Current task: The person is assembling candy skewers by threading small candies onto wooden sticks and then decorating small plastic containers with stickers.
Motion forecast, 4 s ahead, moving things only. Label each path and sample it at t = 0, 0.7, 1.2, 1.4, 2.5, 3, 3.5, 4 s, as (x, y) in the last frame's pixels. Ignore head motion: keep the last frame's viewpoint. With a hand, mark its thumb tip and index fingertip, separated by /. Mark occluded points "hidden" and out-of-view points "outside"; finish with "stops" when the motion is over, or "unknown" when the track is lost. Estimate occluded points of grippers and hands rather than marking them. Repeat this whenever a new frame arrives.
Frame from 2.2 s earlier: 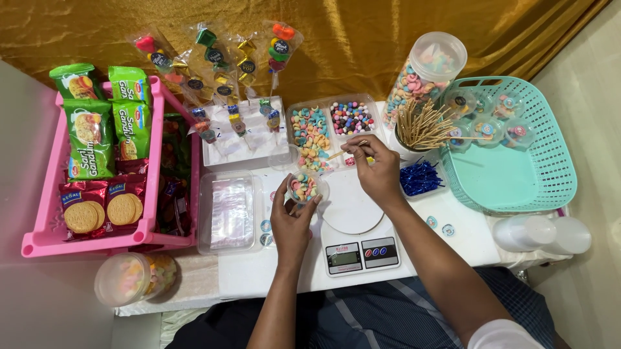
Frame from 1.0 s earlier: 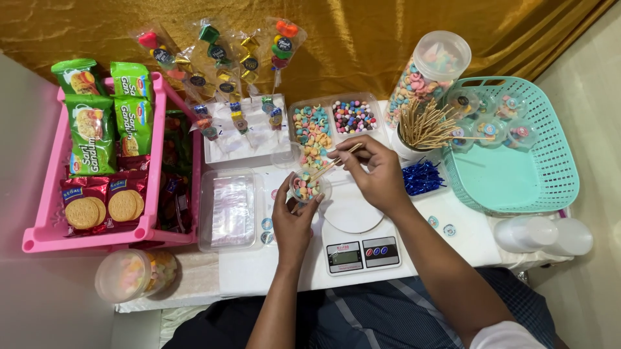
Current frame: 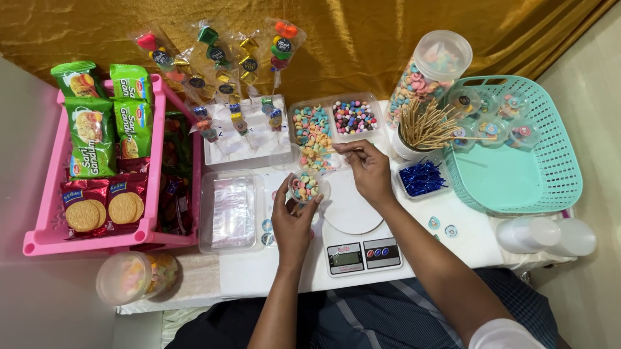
wooden chopsticks: (337, 151) (335, 153) (352, 142) (343, 155) (347, 150) (332, 162) (360, 140) (345, 161)
right hand: (345, 148)/(340, 150) (345, 149)/(340, 151) (372, 129)/(374, 126) (356, 140)/(358, 137) (360, 141)/(359, 137) (337, 154)/(336, 151) (370, 132)/(368, 125) (343, 162)/(338, 161)

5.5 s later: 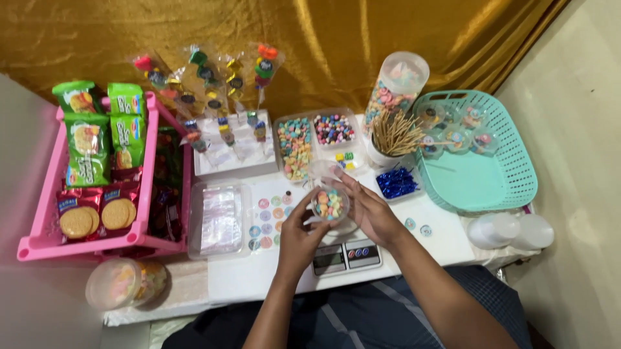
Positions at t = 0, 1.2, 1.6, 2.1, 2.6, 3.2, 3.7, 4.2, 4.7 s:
small clear lidded candy cup: (329, 204) (318, 213) (326, 224) (326, 226) (326, 229) (322, 229) (325, 232) (325, 232) (307, 222)
left hand: (336, 225)/(316, 189) (295, 197)/(310, 199) (310, 206)/(325, 210) (311, 208)/(319, 212) (306, 208)/(309, 217) (300, 207)/(302, 218) (305, 208)/(304, 220) (306, 207)/(305, 216) (288, 202)/(290, 208)
right hand: (355, 182)/(334, 168) (314, 214)/(314, 198) (325, 207)/(326, 215) (321, 208)/(326, 216) (326, 208)/(328, 221) (322, 211)/(320, 221) (323, 212)/(324, 225) (322, 211)/(329, 226) (345, 215)/(350, 225)

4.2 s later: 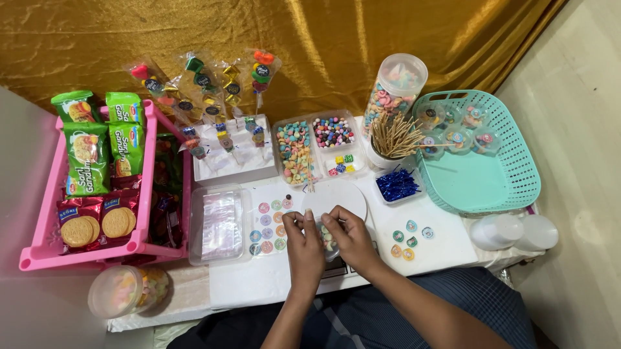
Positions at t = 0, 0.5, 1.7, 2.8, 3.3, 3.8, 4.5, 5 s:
small clear lidded candy cup: (327, 238) (309, 228) (303, 225) (310, 216) (312, 217) (321, 216) (339, 216) (338, 205)
left hand: (308, 213)/(306, 222) (290, 207)/(292, 213) (284, 205)/(290, 209) (293, 206)/(290, 209) (297, 204)/(292, 209) (305, 206)/(301, 209) (324, 211)/(319, 211) (286, 207)/(288, 209)
right hand: (324, 217)/(331, 231) (348, 220)/(353, 230) (359, 252)/(369, 261) (391, 175)/(387, 192) (394, 173)/(389, 188) (384, 180)/(381, 189) (334, 239)/(336, 188) (328, 222)/(337, 179)

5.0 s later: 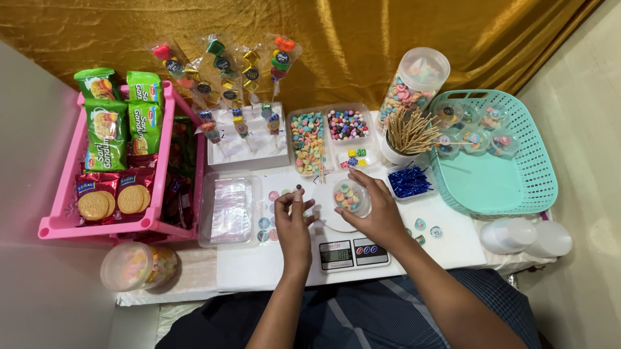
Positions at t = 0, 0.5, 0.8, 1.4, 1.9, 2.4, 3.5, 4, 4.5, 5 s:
clear sheet with a few round stickers: (416, 238) (416, 238) (416, 238) (416, 238) (416, 238) (416, 238) (406, 247) (395, 236) (353, 231) (354, 234)
round teal sticker: (420, 224) (420, 224) (420, 224) (420, 224) (420, 224) hidden hidden (410, 219) (366, 205) (366, 209)
left hand: (298, 194)/(300, 196) (270, 199)/(266, 198) (264, 202)/(259, 200) (260, 205)/(254, 202) (253, 205)/(248, 203) (259, 204)/(255, 200) (265, 205)/(264, 202) (323, 206)/(328, 200) (337, 215)/(347, 206) (336, 213)/(346, 207)
right hand: (339, 212)/(351, 170) (397, 185)/(394, 188) (387, 232)/(397, 246) (367, 250)/(381, 263) (367, 247)/(380, 259) (396, 226)/(401, 226) (403, 235)/(435, 192) (410, 218)/(412, 174) (385, 199)/(388, 182) (368, 206)/(365, 206)

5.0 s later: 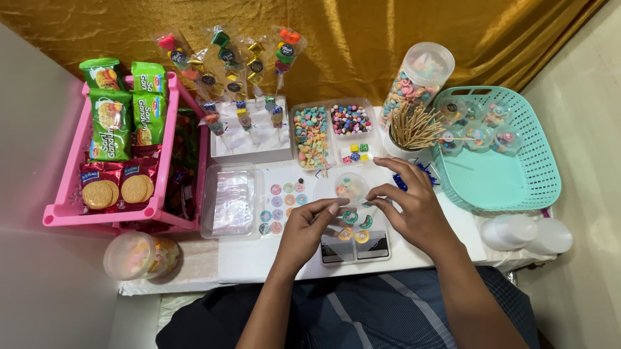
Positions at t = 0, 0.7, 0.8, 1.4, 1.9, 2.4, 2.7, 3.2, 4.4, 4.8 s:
clear sheet with a few round stickers: (356, 224) (405, 243) stops
round teal sticker: (368, 203) (416, 207) (422, 204) (355, 186) (345, 190) (348, 190) (348, 190) (347, 193) stops
left hand: (337, 206)/(348, 200) (364, 220)/(366, 207) (348, 209)/(355, 203) (347, 215)/(351, 199) (346, 215)/(348, 204) stops
right hand: (370, 199)/(367, 199) (420, 206)/(416, 202) (426, 204)/(423, 199) (359, 188)/(360, 180) (353, 189)/(350, 181) (355, 188)/(351, 182) (355, 185)/(346, 183) (352, 188)/(343, 171) (349, 190)/(344, 187) (350, 193)/(347, 190)

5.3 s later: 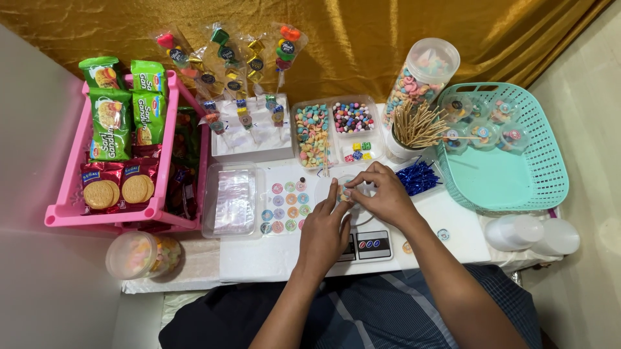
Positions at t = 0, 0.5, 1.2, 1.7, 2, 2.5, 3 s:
small clear lidded candy cup: (347, 191) (348, 190) (350, 191) (351, 191) (351, 191) (342, 203) (396, 200)
round teal sticker: hidden hidden (350, 188) (350, 189) (351, 187) (344, 194) (395, 195)
left hand: (346, 217)/(351, 208) (346, 216)/(352, 207) (347, 217)/(351, 208) (346, 216)/(351, 208) (348, 218)/(352, 209) (352, 216)/(331, 193) (363, 218)/(340, 190)
right hand: (350, 193)/(348, 186) (343, 190)/(347, 187) (353, 194)/(355, 180) (354, 189)/(357, 170) (346, 190)/(356, 172) (339, 201)/(345, 182) (386, 229)/(393, 177)

